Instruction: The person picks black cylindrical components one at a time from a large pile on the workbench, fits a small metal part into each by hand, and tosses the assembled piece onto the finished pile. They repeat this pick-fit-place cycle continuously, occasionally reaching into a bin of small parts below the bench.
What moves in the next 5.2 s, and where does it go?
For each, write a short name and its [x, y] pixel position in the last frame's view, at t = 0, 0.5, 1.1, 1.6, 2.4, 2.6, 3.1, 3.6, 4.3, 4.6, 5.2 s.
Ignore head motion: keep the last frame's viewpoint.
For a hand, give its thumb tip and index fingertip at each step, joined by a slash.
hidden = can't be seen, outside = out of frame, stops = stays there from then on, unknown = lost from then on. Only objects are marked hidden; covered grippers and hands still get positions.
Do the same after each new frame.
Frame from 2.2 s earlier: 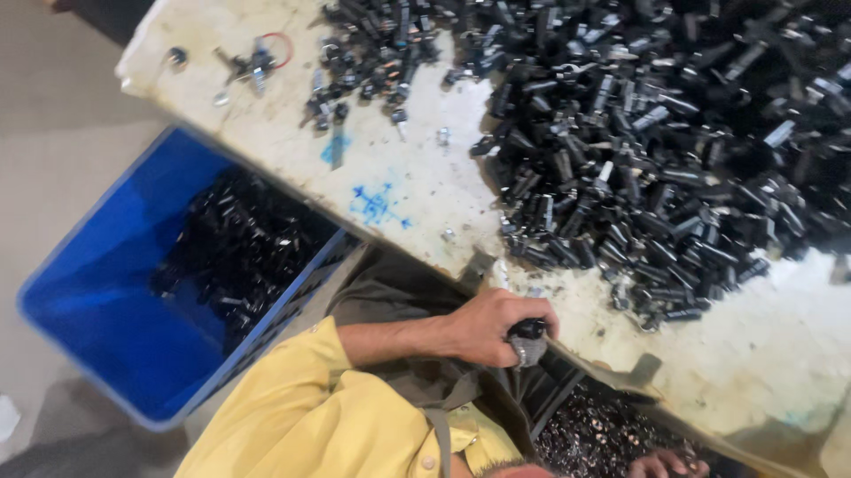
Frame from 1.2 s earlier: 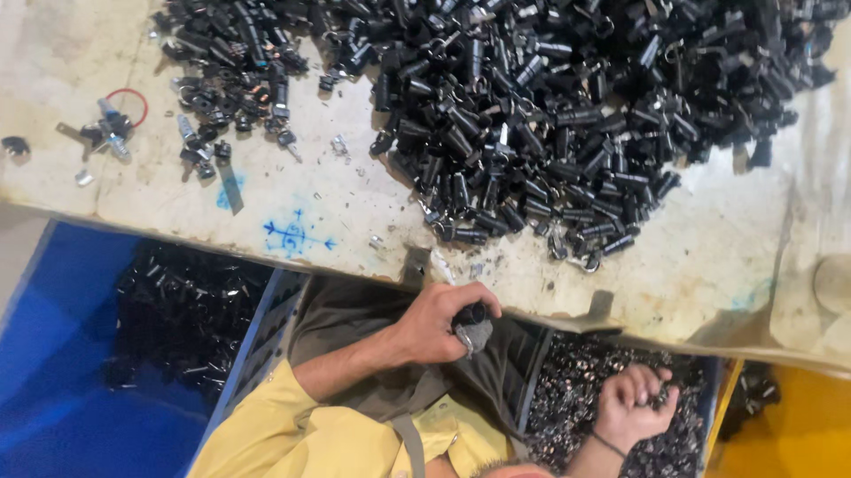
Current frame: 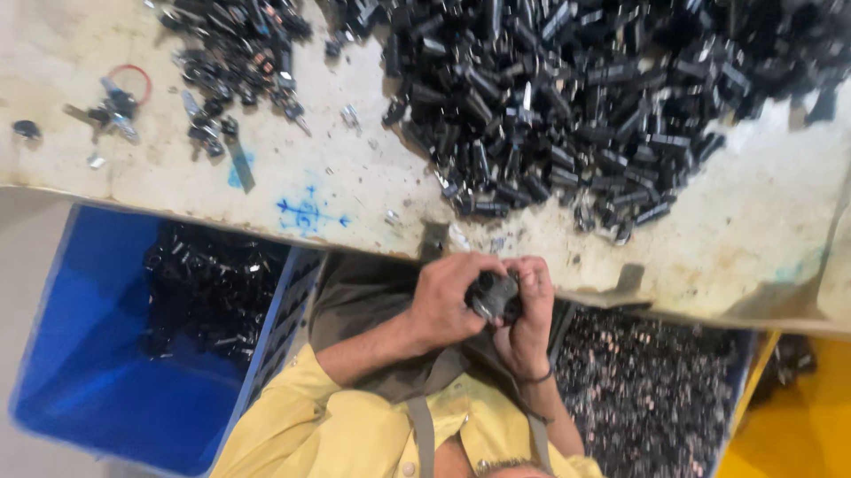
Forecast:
black cylindrical lock housing: [484, 285] [461, 309] hidden hidden hidden hidden hidden hidden hidden hidden hidden
handful of small black and metal parts: [512, 305] [504, 315] [503, 308] [502, 303] [519, 296] [521, 298] [520, 334] [580, 298] [537, 311] [550, 339] hidden
black cylindrical lock housing: hidden hidden hidden hidden hidden [443, 282] [451, 304] hidden hidden hidden hidden
black cylindrical lock housing: [489, 208] [489, 208] [489, 208] [489, 208] [489, 208] [489, 208] [489, 208] [489, 208] [460, 213] [466, 296] [474, 311]
left hand: [502, 306]/[497, 270] [487, 315]/[479, 290] [444, 331]/[484, 257] [369, 204]/[389, 151] [443, 271]/[435, 235] [464, 292]/[451, 226] [469, 327]/[444, 242] [296, 306]/[297, 285] [458, 230]/[441, 211] [482, 314]/[484, 279] [479, 330]/[498, 258]
right hand: [536, 271]/[518, 268] [512, 299]/[502, 290] [458, 318]/[457, 308] [520, 274]/[494, 267] [536, 283]/[534, 274] [524, 300]/[537, 280] [483, 309]/[493, 303] [602, 285]/[595, 268] [552, 299]/[542, 280] [523, 319]/[533, 309] [484, 312]/[490, 305]

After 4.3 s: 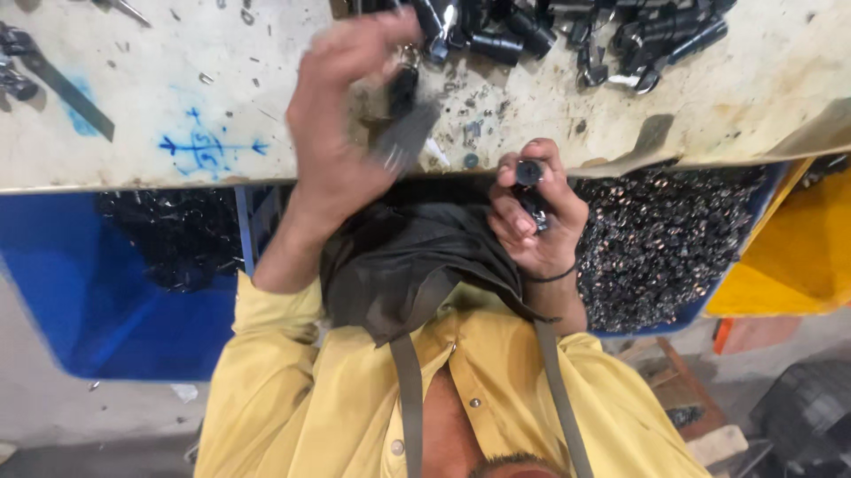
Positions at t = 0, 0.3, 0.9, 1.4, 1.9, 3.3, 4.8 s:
handful of small black and metal parts: [532, 197] [547, 245] hidden hidden [512, 174] hidden hidden
black cylindrical lock housing: [403, 90] [434, 206] [448, 224] hidden hidden hidden hidden
left hand: [406, 117]/[374, 94] [460, 224]/[453, 184] [460, 240]/[466, 155] [335, 246]/[333, 174] outside [375, 236]/[378, 167] [448, 233]/[445, 154]
right hand: [550, 178]/[535, 154] [511, 223]/[524, 206] [461, 223]/[466, 217] [443, 208]/[440, 207] [536, 148]/[500, 136] [442, 231]/[426, 213] [456, 222]/[463, 204]

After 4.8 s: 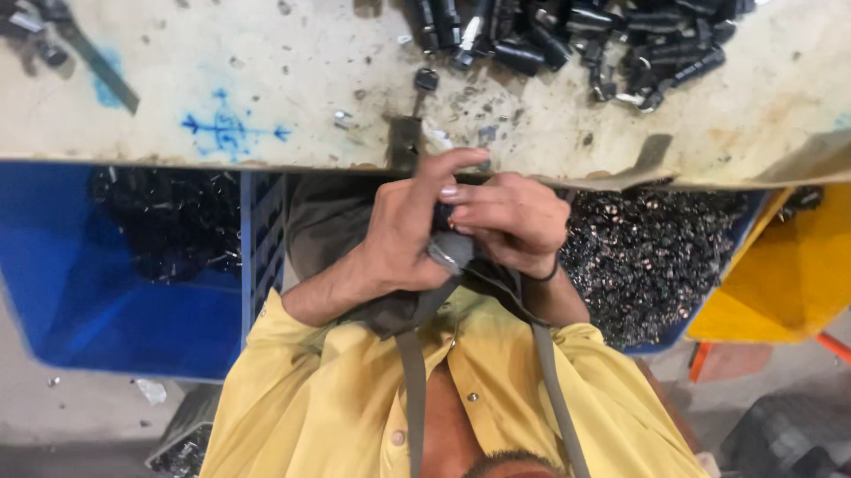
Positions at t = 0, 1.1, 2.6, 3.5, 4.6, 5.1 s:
black cylindrical lock housing: hidden hidden hidden hidden [459, 181] [465, 213]
left hand: [461, 232]/[467, 154] [425, 153]/[430, 110] [452, 222]/[482, 127] outside [465, 201]/[482, 138] [473, 222]/[502, 139]
right hand: [470, 221]/[478, 204] [509, 149]/[482, 147] [462, 204]/[460, 193] [532, 169]/[487, 159] [504, 180]/[515, 170] [470, 209]/[478, 200]

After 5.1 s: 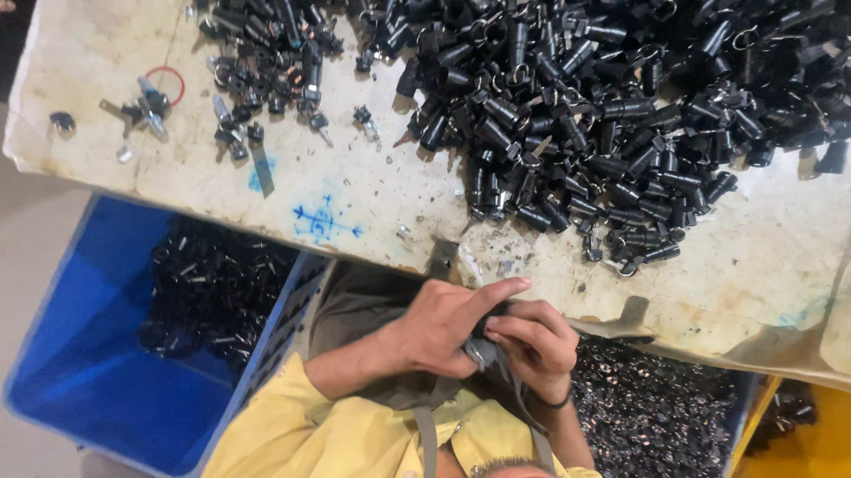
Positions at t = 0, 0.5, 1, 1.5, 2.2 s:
black cylindrical lock housing: [484, 327] [490, 332] [477, 318] [464, 303] hidden
left hand: [488, 339]/[520, 275] [481, 346]/[505, 303] [381, 175]/[392, 156] [480, 310]/[490, 267] [463, 345]/[512, 278]
right hand: [486, 329]/[495, 321] [504, 325]/[509, 319] [521, 279]/[493, 265] [513, 321]/[520, 310] [483, 334]/[482, 324]

